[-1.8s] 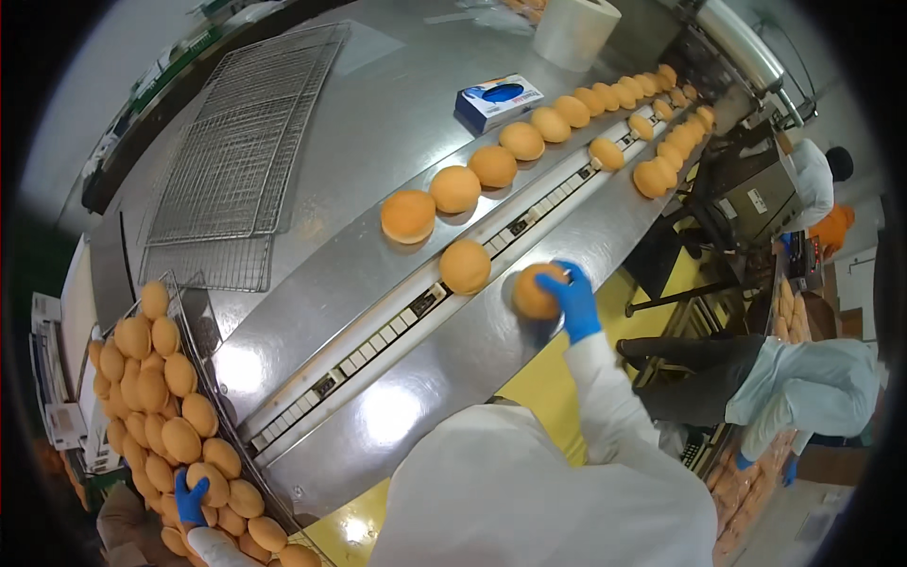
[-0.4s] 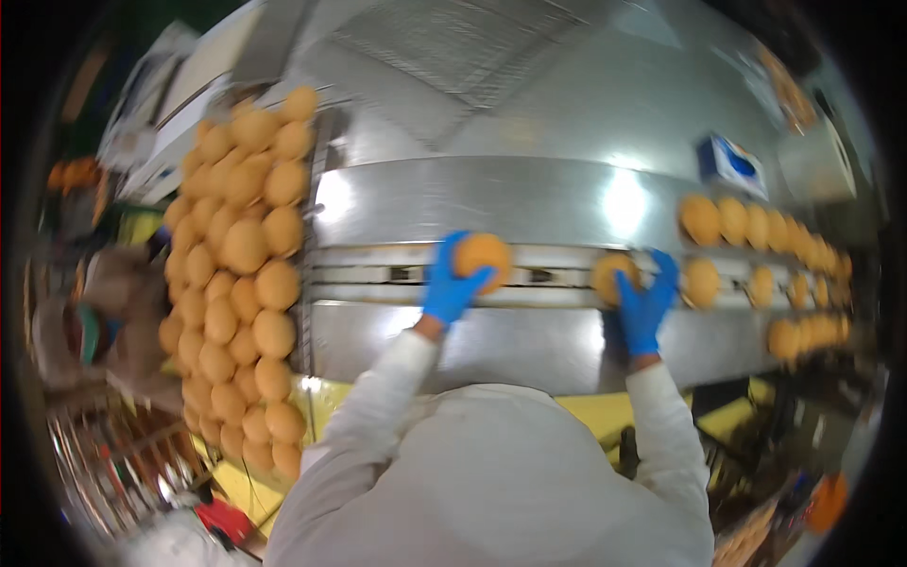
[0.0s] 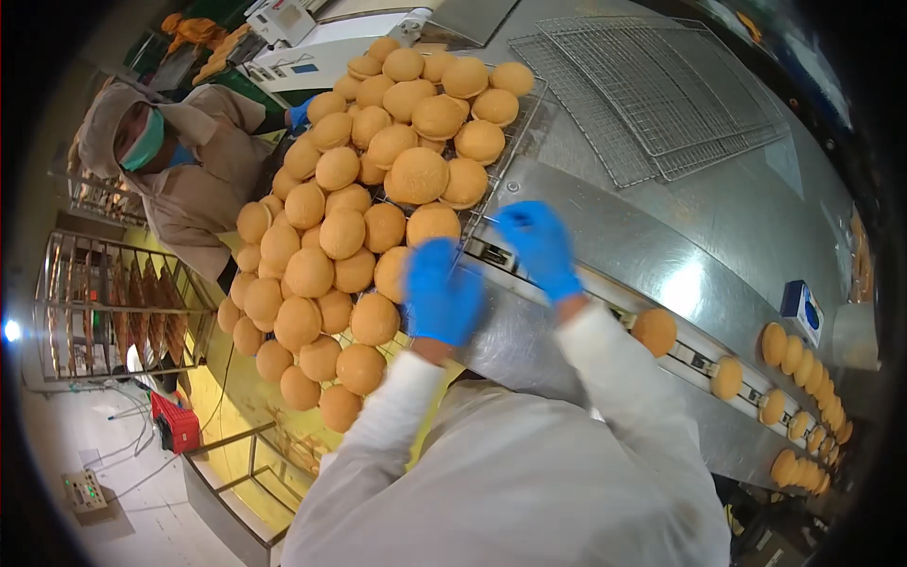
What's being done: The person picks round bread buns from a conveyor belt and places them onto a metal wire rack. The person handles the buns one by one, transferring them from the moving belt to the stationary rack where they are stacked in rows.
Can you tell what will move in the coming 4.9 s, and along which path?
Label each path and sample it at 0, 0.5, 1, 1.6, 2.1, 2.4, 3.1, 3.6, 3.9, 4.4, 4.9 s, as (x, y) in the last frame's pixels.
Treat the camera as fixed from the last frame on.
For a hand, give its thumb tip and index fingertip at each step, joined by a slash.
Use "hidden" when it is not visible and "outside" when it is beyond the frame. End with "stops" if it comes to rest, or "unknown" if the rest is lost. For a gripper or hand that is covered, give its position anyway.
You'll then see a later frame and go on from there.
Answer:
round bread bun: (725, 323) (758, 353) (758, 353) (758, 353) (758, 353) hidden hidden hidden hidden hidden hidden
round bread bun: (432, 227) (507, 250) (594, 288) (749, 374) (749, 374) (749, 374) (749, 374) hidden hidden hidden hidden
round bread bun: (397, 274) (406, 288) (589, 296) (700, 356) (700, 356) (700, 356) (700, 356) hidden hidden hidden hidden
round bread bun: (462, 183) (462, 183) (462, 183) (472, 202) (634, 317) (643, 327) (643, 327) (643, 327) hidden hidden hidden
round bread bun: (417, 176) (417, 176) (417, 176) (408, 183) (533, 271) (664, 382) stops
round bread bun: hidden hidden hidden hidden (400, 190) (400, 190) (501, 229) (570, 335) stops
round bread bun: (374, 319) (374, 319) (374, 319) (374, 319) (374, 319) (377, 321) (385, 325) (506, 274) (405, 327) stops
round bread bun: (360, 369) (360, 369) (360, 369) (360, 369) (360, 369) (360, 369) (360, 369) (360, 369) (360, 369) (346, 368) (325, 380)
round bread bun: (340, 407) (340, 407) (340, 407) (340, 407) (340, 407) (340, 407) (340, 407) (340, 407) (340, 407) (320, 425) (293, 410)
left hand: (478, 272)/(455, 247) (414, 293)/(392, 259) (585, 299)/(567, 272) (408, 191)/(383, 171) (531, 280)/(514, 248) (408, 311)/(384, 283) (382, 350)/(387, 312) (515, 252)/(494, 247) (354, 370)/(329, 363) (300, 432)/(303, 424) (276, 419)/(285, 404)
right hand: (499, 221)/(504, 217) (478, 264)/(516, 229) (676, 302)/(696, 290) (461, 213)/(494, 195) (632, 309)/(654, 291) (463, 207)/(469, 196) (503, 240)/(532, 210) (626, 306)/(641, 287) (427, 338)/(428, 318) (340, 372)/(349, 355) (312, 386)/(324, 362)

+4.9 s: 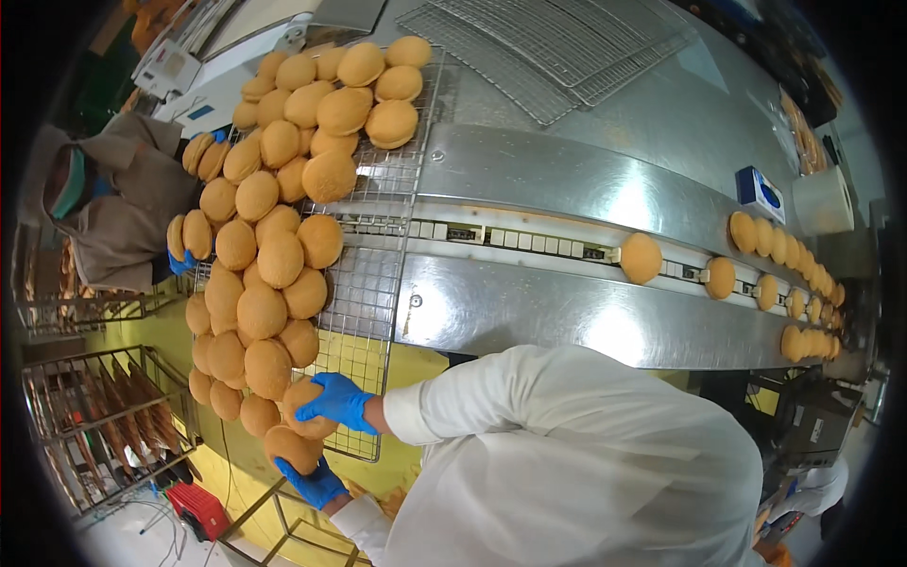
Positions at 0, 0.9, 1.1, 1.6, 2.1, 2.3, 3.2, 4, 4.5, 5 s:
round bread bun: (309, 407) (621, 233) (485, 221) (506, 231) (506, 231) (506, 231) (506, 231) hidden hidden hidden
round bread bun: (291, 448) (483, 273) (422, 315) (456, 244) (459, 230) (459, 230) (459, 230) (459, 230) hidden hidden
round bread bun: (319, 241) (319, 241) (319, 241) (319, 241) (319, 241) (329, 238) (547, 245) (665, 267) stops
round bread bun: hidden hidden hidden hidden hidden hidden (448, 225) (582, 214) (667, 212) (667, 212)
round bread bun: (329, 176) (329, 176) (329, 176) (329, 176) (329, 176) (329, 176) (329, 176) (324, 179) (356, 191) (466, 222)
round bread bun: (391, 123) (391, 123) (391, 123) (391, 123) (391, 123) (391, 123) (391, 123) (384, 130) (407, 215) (574, 247)
left hand: (276, 463)/(281, 445) (482, 271)/(468, 263) (409, 314)/(398, 303) (305, 257)/(292, 216) (327, 251)/(335, 206) (315, 254)/(318, 215) (454, 229)/(438, 214) (345, 197)/(313, 168) (348, 199)/(357, 197) (472, 227)/(448, 205)
right hand: (298, 416)/(303, 389) (635, 231)/(633, 204) (495, 220)/(495, 190) (462, 237)/(469, 215) (365, 222)/(368, 206) (328, 226)/(334, 216) (553, 250)/(562, 230) (375, 128)/(411, 122) (393, 227)/(411, 190) (592, 240)/(612, 217)

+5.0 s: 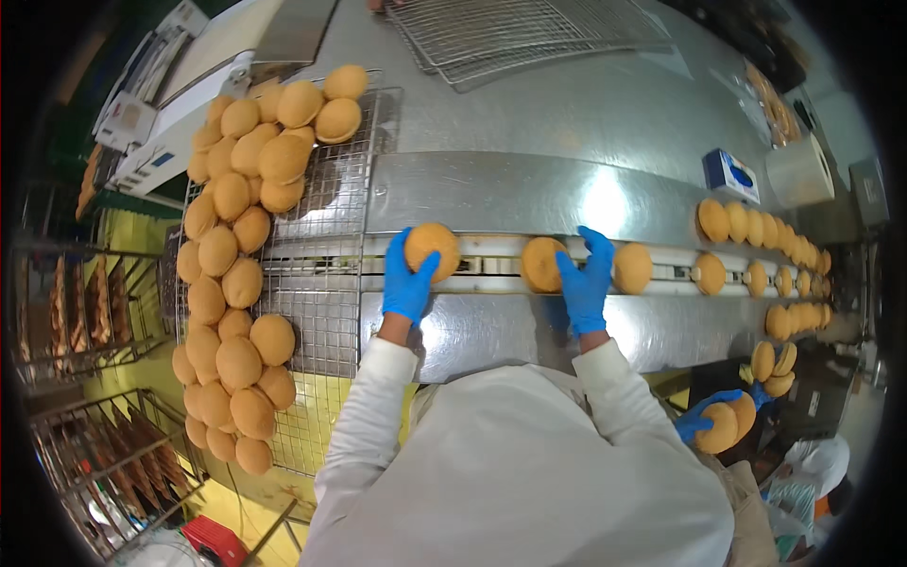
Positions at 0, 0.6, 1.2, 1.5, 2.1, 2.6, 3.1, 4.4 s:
round bread bun: (431, 251) (595, 270) (595, 270) (595, 270) (595, 270) (595, 270) hidden hidden
round bread bun: (544, 264) (684, 282) (684, 282) (684, 282) (684, 282) hidden hidden hidden
round bread bun: (272, 339) (260, 336) (253, 374) (259, 382) (576, 307) (700, 277) (481, 295) (481, 295)
round bread bun: (238, 361) (240, 350) (206, 389) (263, 423) (419, 341) (526, 255) (413, 260) hidden
round bread bun: hidden hidden hidden (290, 156) (290, 156) (290, 156) (290, 156) (394, 174)
round bread bun: hidden hidden hidden hidden hidden hidden (243, 284) (277, 284)
left hand: (438, 254)/(413, 232) (258, 352)/(224, 336) (191, 404)/(189, 376) (239, 429)/(240, 413) (385, 324)/(419, 313) (523, 237)/(516, 229) (404, 251)/(393, 246) (269, 288)/(272, 282)
right hand: (562, 257)/(582, 231) (282, 317)/(280, 285) (269, 365)/(272, 347) (259, 395)/(267, 363) (554, 297)/(542, 267) (670, 261)/(679, 253) (529, 252)/(542, 233) (414, 173)/(413, 154)

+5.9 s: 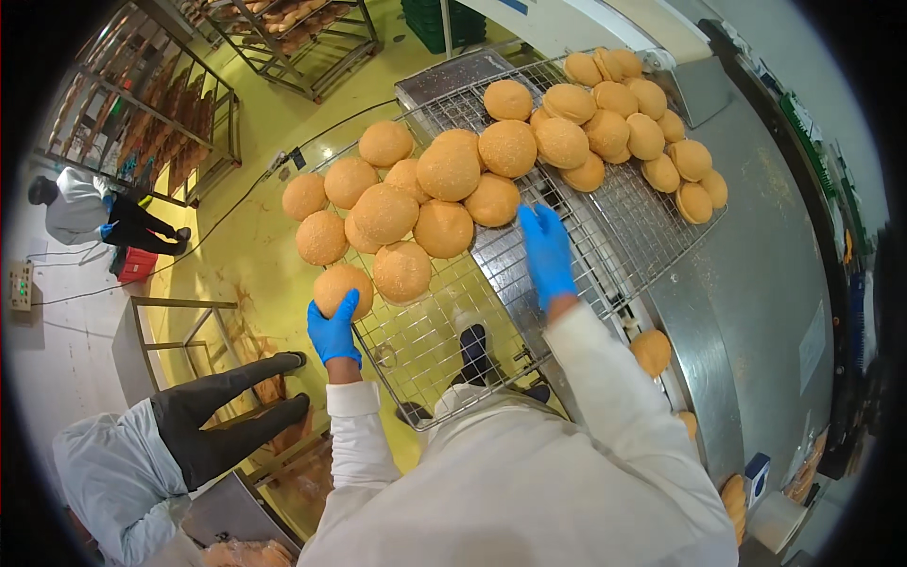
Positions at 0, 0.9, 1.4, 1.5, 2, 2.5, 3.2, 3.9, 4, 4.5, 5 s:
round bread bun: (343, 291) (717, 409) (744, 478) (744, 478) (744, 478) (744, 478) (744, 478) hidden hidden hidden hidden
round bread bun: (401, 271) (458, 281) (669, 374) (671, 376) (676, 374) (701, 428) (724, 499) (724, 499) (724, 499) hidden hidden
round bread bun: (444, 227) (444, 227) (444, 227) (444, 227) (444, 227) (491, 231) (664, 376) (713, 451) (713, 451) (713, 451) hidden
round bread bun: hidden hidden hidden hidden hidden hidden (445, 223) (746, 447) (748, 438) (744, 451) (744, 451)
round bread bun: hidden hidden hidden hidden hidden hidden hidden (753, 469) (736, 462) (730, 431) (748, 455)
left hand: (351, 293)/(329, 288) (457, 285)/(429, 262) (652, 379)/(652, 350) (657, 375)/(651, 351) (556, 246)/(545, 203) (476, 247)/(504, 207) (425, 219)/(403, 204) (614, 399)/(619, 357) (608, 391)/(613, 361) (643, 384)/(644, 351) (475, 276)/(440, 234)
right hand: (520, 214)/(534, 210) (667, 395)/(686, 382) (703, 432)/(715, 430) (703, 421)/(714, 415) (684, 377)/(684, 361) (648, 347)/(657, 335) (663, 387)/(675, 377) (666, 395)/(654, 369) (679, 395)/(678, 376) (651, 383)/(660, 365) (641, 243)/(657, 232)

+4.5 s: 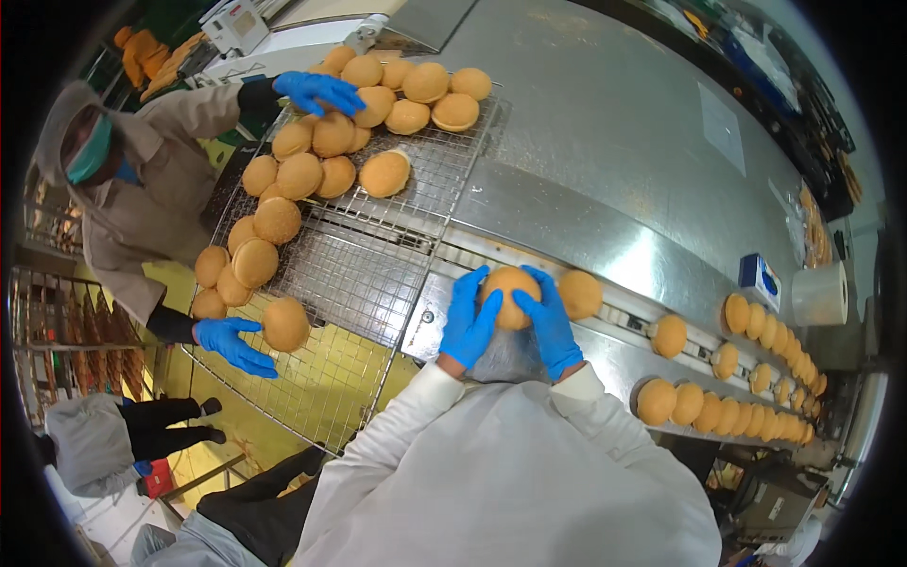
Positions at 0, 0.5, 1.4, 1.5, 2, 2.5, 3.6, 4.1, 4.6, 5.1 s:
round bread bun: (510, 296) (574, 303) (684, 316) (684, 316) (684, 316) hidden hidden hidden hidden hidden
round bread bun: (285, 323) (301, 313) (473, 254) (500, 262) (521, 278) (521, 278) (521, 278) hidden hidden hidden
round bread bun: (384, 173) (384, 173) (572, 296) (588, 301) (630, 321) (630, 321) (630, 321) hidden hidden hidden
round bread bun: (655, 401) (655, 401) (655, 401) (655, 401) (635, 398) (529, 371) hidden (574, 304) stops
round bread bun: hidden hidden (285, 333) (285, 333) (286, 335) (336, 326) (525, 276) stops
round bread bun: hidden hidden hidden hidden hidden (340, 261) (333, 261) (344, 267) (443, 292) (592, 328)
round bread bun: hidden hidden hidden hidden hidden hidden (276, 292) (285, 290) (230, 277) (250, 255)
round bread bun: hidden hidden hidden hidden hidden hidden hidden (377, 185) (366, 181) (525, 254)
left hand: (501, 301)/(484, 272) (312, 316)/(274, 304) (478, 259)/(455, 231) (507, 266)/(490, 231) (272, 324)/(237, 332) (344, 322)/(312, 309) (348, 266)/(305, 260) (302, 288)/(262, 290) (223, 279)/(224, 281) (237, 248)/(235, 246)
right hand: (517, 293)/(524, 270) (415, 189)/(434, 166) (575, 293)/(595, 274) (601, 296)/(619, 284) (641, 394)/(657, 383) (523, 353)/(535, 327) (606, 288)/(626, 276) (349, 289)/(360, 237) (351, 179)/(376, 168) (509, 263)/(526, 234)

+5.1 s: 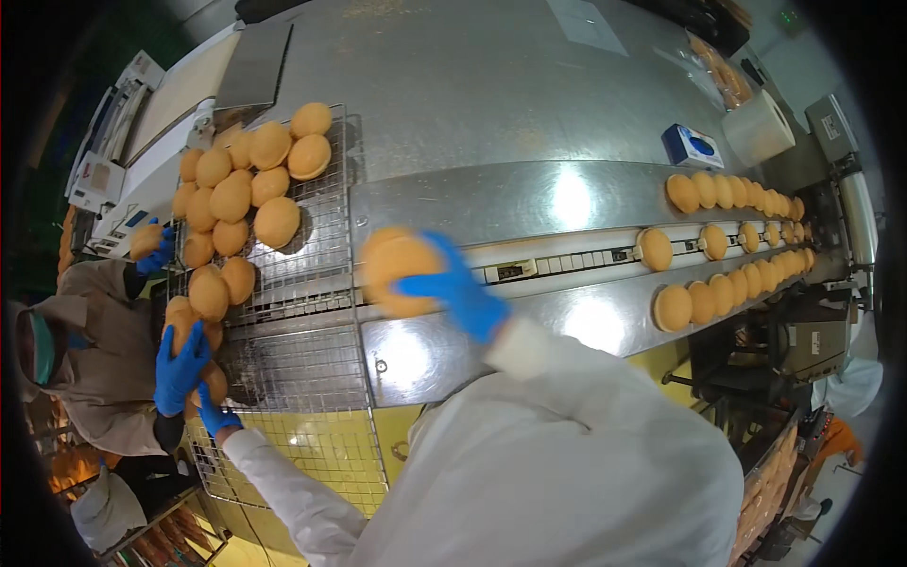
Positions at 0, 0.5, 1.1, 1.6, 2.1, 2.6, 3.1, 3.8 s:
round bread bun: (504, 309) (666, 263) (666, 263) (666, 263) (666, 263) hidden hidden hidden
round bread bun: (210, 386) (194, 373) (558, 265) (441, 303) stops
round bread bun: (402, 274) (632, 245) (574, 283) (574, 283) (574, 283) (574, 283) (574, 283) hidden
round bread bun: (672, 308) (672, 308) (670, 307) (609, 316) (412, 278) (445, 278) stops
round bread bun: hidden hidden hidden (264, 369) (273, 345) (398, 321) (398, 286) (518, 263)
round bread bun: hidden hidden hidden (270, 266) (270, 266) (264, 266) (302, 282) (405, 281)
round bread bun: hidden hidden hidden (203, 291) (203, 291) (203, 291) (203, 291) (233, 313)
left hand: (197, 385)/(196, 382) (178, 369)/(180, 364) (506, 274)/(481, 258) (408, 301)/(378, 286) (282, 352)/(250, 355) (307, 280)/(280, 261) (323, 275)/(277, 256) (245, 317)/(228, 275)
right hand: (404, 282)/(414, 242) (602, 248)/(609, 238) (671, 286)/(686, 275) (596, 335)/(626, 300) (415, 306)/(415, 264) (405, 315)/(405, 280) (405, 280)/(416, 246) (428, 269)/(442, 244)

